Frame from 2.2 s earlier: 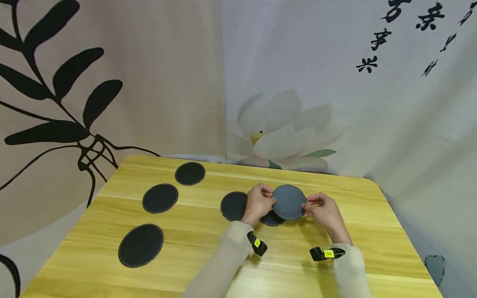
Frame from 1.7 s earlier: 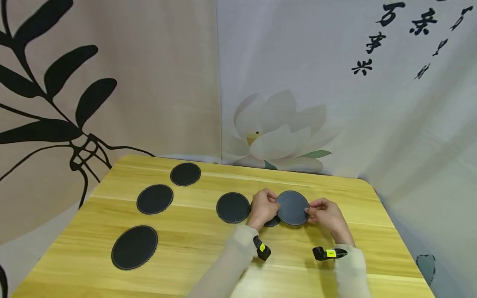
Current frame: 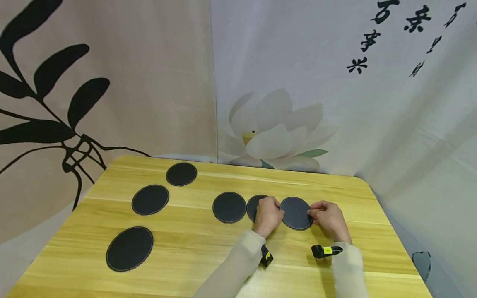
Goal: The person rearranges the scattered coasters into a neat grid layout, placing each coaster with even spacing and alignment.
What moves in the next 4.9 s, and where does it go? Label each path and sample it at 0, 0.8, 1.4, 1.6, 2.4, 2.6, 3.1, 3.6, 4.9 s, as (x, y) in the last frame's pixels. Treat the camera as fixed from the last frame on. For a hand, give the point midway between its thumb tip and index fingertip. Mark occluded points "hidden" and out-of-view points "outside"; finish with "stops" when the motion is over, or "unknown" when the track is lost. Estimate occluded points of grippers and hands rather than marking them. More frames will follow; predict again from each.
left hand: (276, 209) (276, 207) (277, 207) (277, 207) (283, 190) (282, 187) (265, 183) (224, 186) (140, 210)
right hand: (305, 210) (304, 210) (303, 209) (303, 209) (296, 195) (291, 194) (272, 194) (244, 206) (180, 238)

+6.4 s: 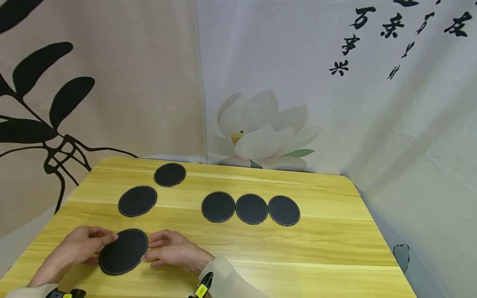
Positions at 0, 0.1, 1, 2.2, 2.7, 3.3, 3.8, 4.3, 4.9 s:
round black coaster: (124, 252) (124, 252) (134, 246) (173, 230) (187, 226) (203, 223) (214, 229) (214, 236) (215, 241)
left hand: (113, 236) (113, 236) (117, 235) (153, 224) (169, 219) (185, 215) (197, 218) (198, 225) (198, 230)
right hand: (141, 248) (140, 247) (150, 240) (187, 225) (201, 221) (216, 218) (227, 225) (227, 231) (227, 236)

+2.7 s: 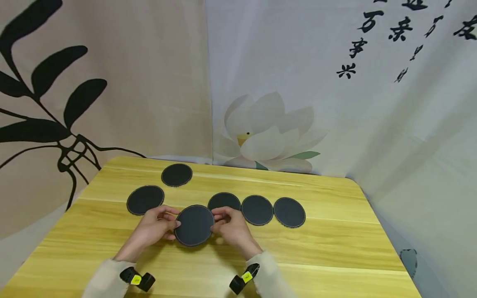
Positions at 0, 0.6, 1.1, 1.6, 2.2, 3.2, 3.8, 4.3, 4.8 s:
round black coaster: (194, 225) (210, 223) (220, 228) (220, 236) (221, 241) stops
left hand: (176, 218) (192, 214) (203, 218) (205, 224) (204, 230) (203, 231) (203, 230) (204, 230) (205, 227)
right hand: (207, 221) (222, 218) (232, 225) (233, 231) (233, 236) (232, 236) (232, 236) (232, 235) (230, 232)

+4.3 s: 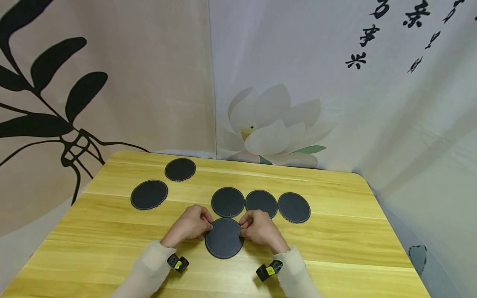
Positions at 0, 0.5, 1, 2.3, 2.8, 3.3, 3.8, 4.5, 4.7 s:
left hand: (207, 226) (209, 222) (201, 214) (146, 176) (144, 176) (142, 178) (138, 184) stops
right hand: (236, 231) (233, 228) (227, 221) (192, 205) (185, 201) (175, 200) (164, 200) stops

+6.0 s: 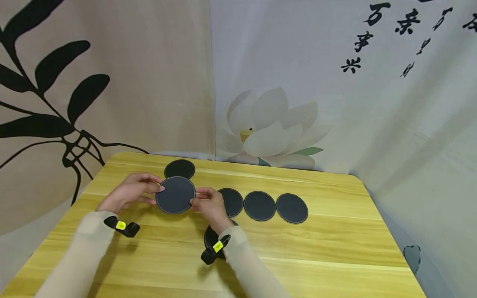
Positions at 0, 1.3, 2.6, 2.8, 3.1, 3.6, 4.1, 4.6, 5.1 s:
round black coaster: (176, 195) (209, 197) (238, 209) (242, 212) (246, 216) (255, 221) (259, 228) (260, 236) (261, 241)
left hand: (160, 185) (191, 188) (220, 200) (225, 201) (230, 206) (237, 211) (241, 219) (241, 226) (242, 231)
right hand: (189, 196) (223, 196) (250, 207) (254, 209) (259, 213) (266, 216) (270, 221) (272, 229) (272, 235)

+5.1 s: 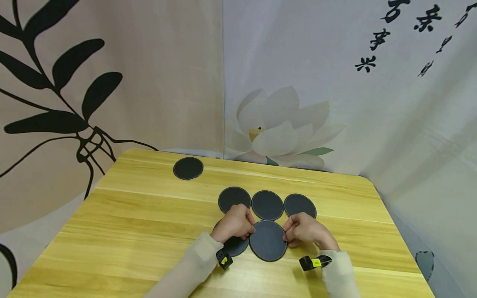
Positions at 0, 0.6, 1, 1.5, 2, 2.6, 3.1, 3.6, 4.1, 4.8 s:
left hand: (250, 230) (251, 231) (251, 230) (251, 231) (251, 229) (252, 225) (244, 210) (222, 190) (203, 175) (180, 161)
right hand: (280, 236) (281, 237) (282, 236) (282, 236) (281, 236) (281, 230) (268, 213) (256, 202) (239, 194) (216, 182)

